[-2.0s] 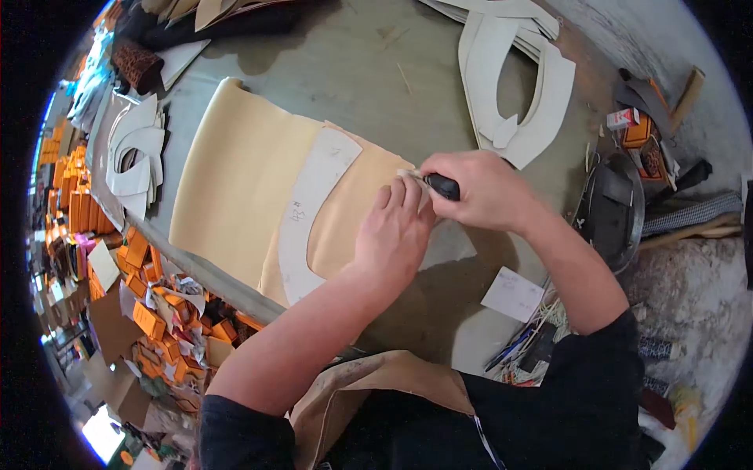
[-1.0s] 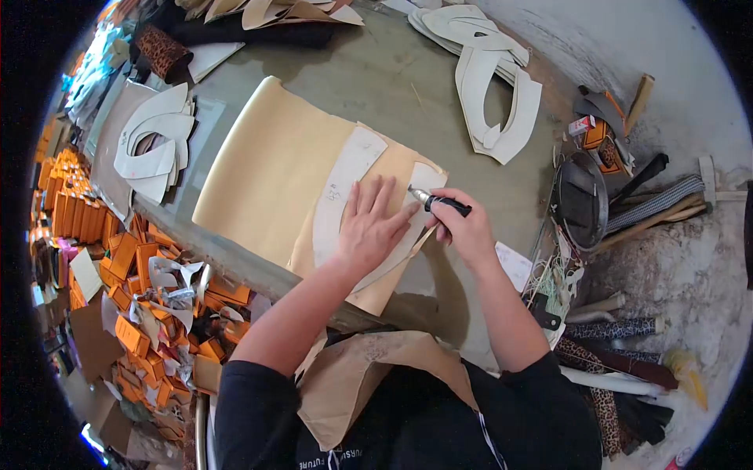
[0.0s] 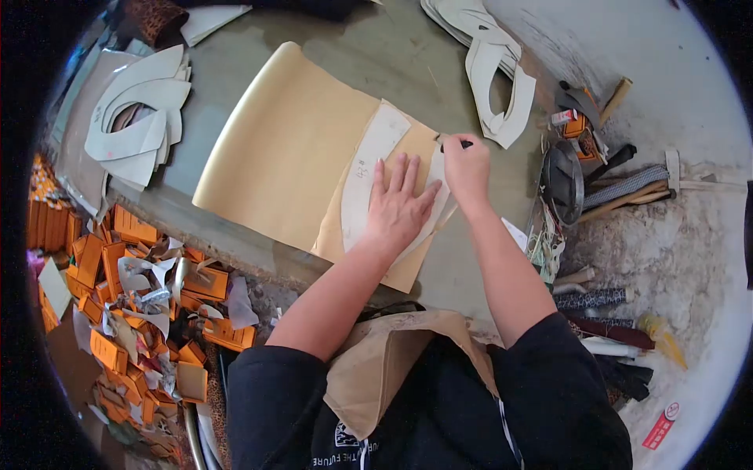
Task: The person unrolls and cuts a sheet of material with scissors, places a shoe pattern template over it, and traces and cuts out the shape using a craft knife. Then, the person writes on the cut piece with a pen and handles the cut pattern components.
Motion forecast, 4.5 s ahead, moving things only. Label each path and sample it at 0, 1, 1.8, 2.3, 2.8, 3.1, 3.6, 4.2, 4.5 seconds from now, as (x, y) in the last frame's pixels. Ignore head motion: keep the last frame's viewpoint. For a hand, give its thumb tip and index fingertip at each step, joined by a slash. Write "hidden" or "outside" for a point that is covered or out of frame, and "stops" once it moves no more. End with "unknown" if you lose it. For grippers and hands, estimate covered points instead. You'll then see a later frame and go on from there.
black-handled craft knife: (456, 145) (457, 156) (450, 200) (436, 232) (425, 245) (413, 243) (394, 236) (387, 190) (420, 121)
left hand: (429, 201)/(435, 180) (428, 230)/(436, 191) (425, 264)/(420, 231) (423, 266)/(409, 234) (398, 280)/(390, 245) (377, 277)/(374, 241) (352, 254)/(371, 223) (362, 177)/(394, 123) (358, 182)/(390, 130)
right hand: (451, 137)/(450, 143) (466, 163)/(452, 164) (464, 202)/(441, 200) (448, 238)/(426, 234) (426, 259)/(411, 241) (411, 252)/(403, 232) (384, 238)/(390, 224) (376, 182)/(388, 180) (408, 114)/(422, 124)

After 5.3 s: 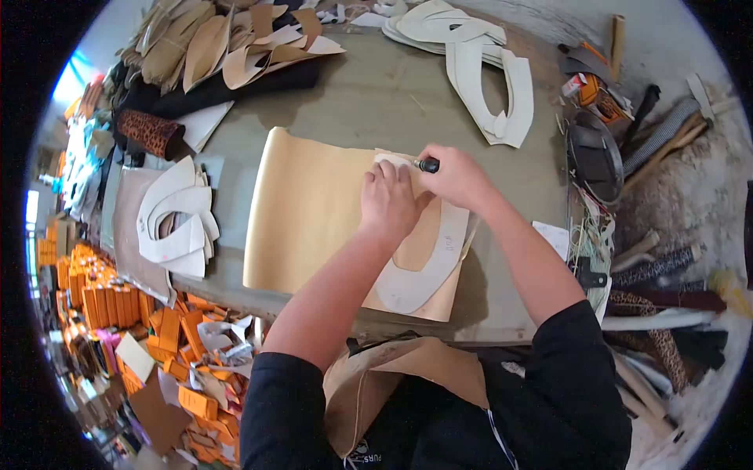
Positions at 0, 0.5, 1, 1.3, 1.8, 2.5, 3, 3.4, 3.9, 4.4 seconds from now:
black-handled craft knife: (427, 164) (405, 155) (384, 154) (390, 151) (443, 141) (466, 279) (437, 307) (433, 317) (410, 325) (406, 317)
left hand: (425, 196)/(398, 170) (434, 191)/(400, 178) (438, 201)/(401, 177) (446, 218)/(402, 167) (428, 208)/(398, 185) (411, 301)/(434, 264) (416, 294)/(436, 261) (411, 292)/(437, 260) (400, 285)/(432, 258) (393, 292)/(432, 259)
right hand: (425, 175)/(425, 164) (408, 163)/(400, 151) (386, 166)/(383, 155) (387, 162)/(386, 153) (435, 158)/(432, 139) (474, 289)/(454, 285) (444, 315)/(431, 309) (437, 327)/(429, 314) (404, 333)/(407, 319) (408, 329)/(409, 314)

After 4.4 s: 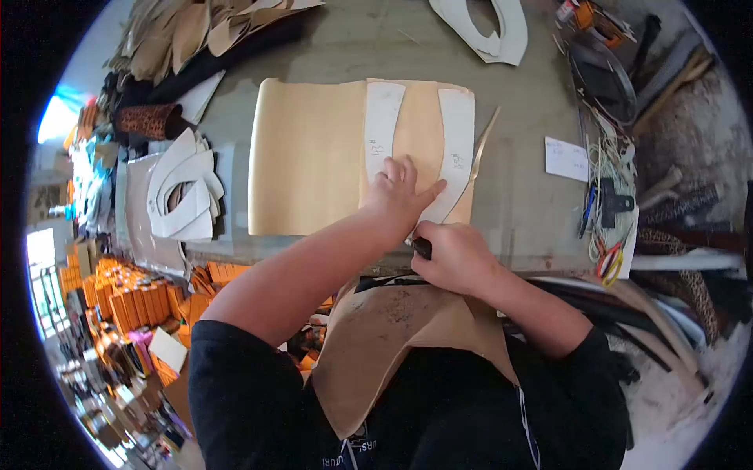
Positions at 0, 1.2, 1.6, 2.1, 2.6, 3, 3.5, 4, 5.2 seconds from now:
black-handled craft knife: (420, 247) (381, 181) (380, 131) (383, 111) (547, 213) stops
white U-shaped shoe pattern template: (438, 206) (438, 206) (438, 206) (438, 206) (438, 206) (438, 206) (438, 206) (418, 203) outside
tan offcut with thin strip: hidden hidden hidden hidden (459, 210) (409, 253) hidden hidden hidden
left hand: (404, 223)/(440, 182) (389, 144)/(397, 130) (388, 102)/(405, 84) (394, 89)/(418, 63) (406, 106)/(420, 74) (443, 207)/(468, 168) (446, 197)/(466, 165) (437, 156)/(446, 122) (535, 384)/(604, 275)
right hand: (420, 255)/(421, 240) (365, 181)/(381, 178) (359, 125)/(377, 128) (358, 101)/(374, 90) (544, 210)/(570, 200) (421, 274)/(430, 272) (473, 299)/(471, 294) (446, 220)/(441, 220) (571, 420)/(602, 376)

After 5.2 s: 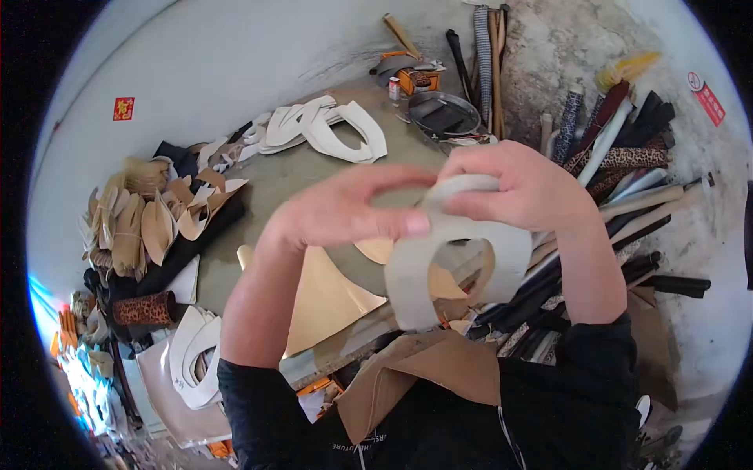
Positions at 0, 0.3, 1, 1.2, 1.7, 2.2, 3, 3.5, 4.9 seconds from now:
white U-shaped shoe pattern template: (453, 223) (382, 201) (369, 198) (369, 235) (363, 231) stops
tan U-shaped cut piece: (482, 276) (383, 260) (218, 225) (215, 215) (363, 167) (395, 184) (383, 191) (450, 182) (446, 221)
blue pen: (491, 200) (491, 200) (491, 200) (491, 200) (491, 200) (491, 200) hidden hidden (527, 183)
left hand: (421, 207)/(431, 185) (370, 199)/(385, 206) (189, 202)/(216, 205) (192, 197)/(219, 200) (341, 160)/(356, 158) (383, 169)/(391, 174) (364, 193)/(371, 174) (426, 178)/(420, 169) (430, 210)/(424, 197)
right hand: (453, 211)/(447, 197) (404, 206)/(413, 139) (392, 214)/(402, 173) (378, 222)/(387, 175) (365, 190)/(354, 170) (398, 185)/(388, 187) (478, 146)/(456, 146) (476, 209)/(448, 199) (513, 183)/(506, 182)

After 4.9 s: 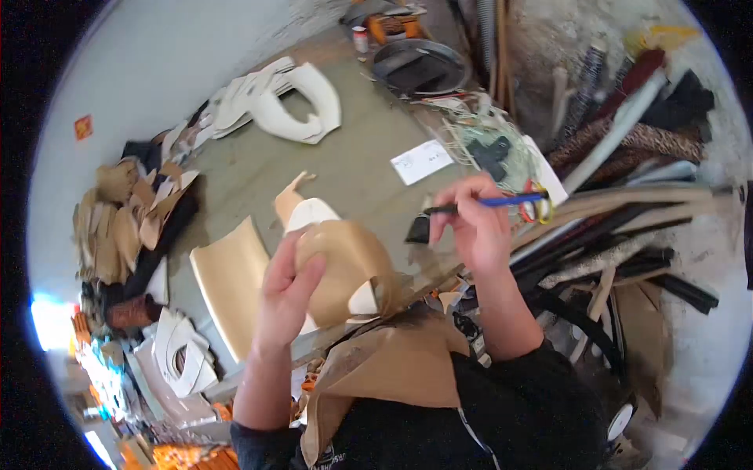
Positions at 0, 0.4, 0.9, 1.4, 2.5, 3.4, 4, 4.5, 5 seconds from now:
tan U-shaped cut piece: (347, 264) (311, 274) (308, 287) (308, 285) (306, 287) (305, 284) (255, 171) (269, 138) (247, 27)
blue pen: (488, 202) (379, 249) (362, 251) (359, 248) (353, 257) (357, 247) (463, 158) (455, 145) (455, 148)
left hand: (320, 255)/(320, 228) (289, 261)/(305, 235) (283, 276)/(300, 253) (284, 274)/(300, 251) (279, 275)/(295, 244) (278, 272)/(293, 242) (217, 180)/(228, 168) (237, 100)/(240, 103) (232, 17)/(235, 12)
right hand: (462, 202)/(454, 197) (323, 260)/(313, 244) (306, 271)/(298, 262) (308, 265)/(298, 257) (302, 268)/(295, 257) (304, 263)/(298, 254) (437, 158)/(429, 165) (432, 146)/(428, 154) (433, 148)/(428, 157)

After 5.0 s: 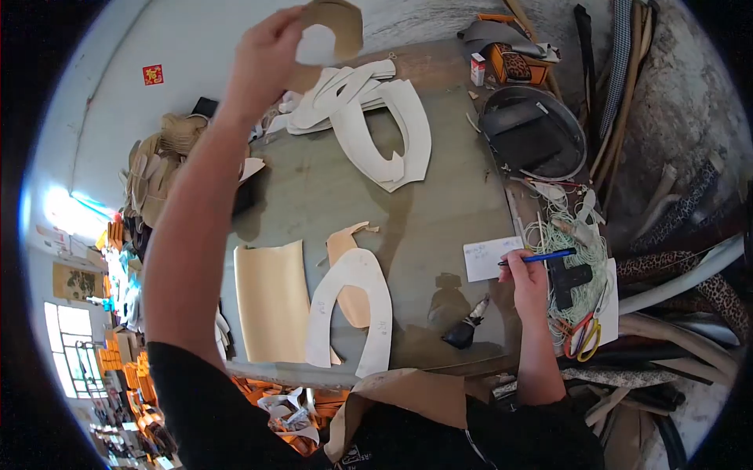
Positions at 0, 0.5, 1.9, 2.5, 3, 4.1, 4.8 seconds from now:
tan U-shaped cut piece: (329, 29) (390, 151) (389, 162) stops
blue pen: (538, 257) (489, 176) (422, 164) (422, 163) (424, 162) (426, 158) (475, 135)
left hand: (297, 23)/(306, 13) (409, 199)/(407, 177) (397, 207)/(399, 190) stops
right hand: (514, 254)/(504, 259) (461, 175)/(456, 174) (405, 174)/(406, 174) (407, 173)/(409, 175) (408, 174)/(410, 176) (410, 168)/(411, 170) (473, 151)/(476, 159)

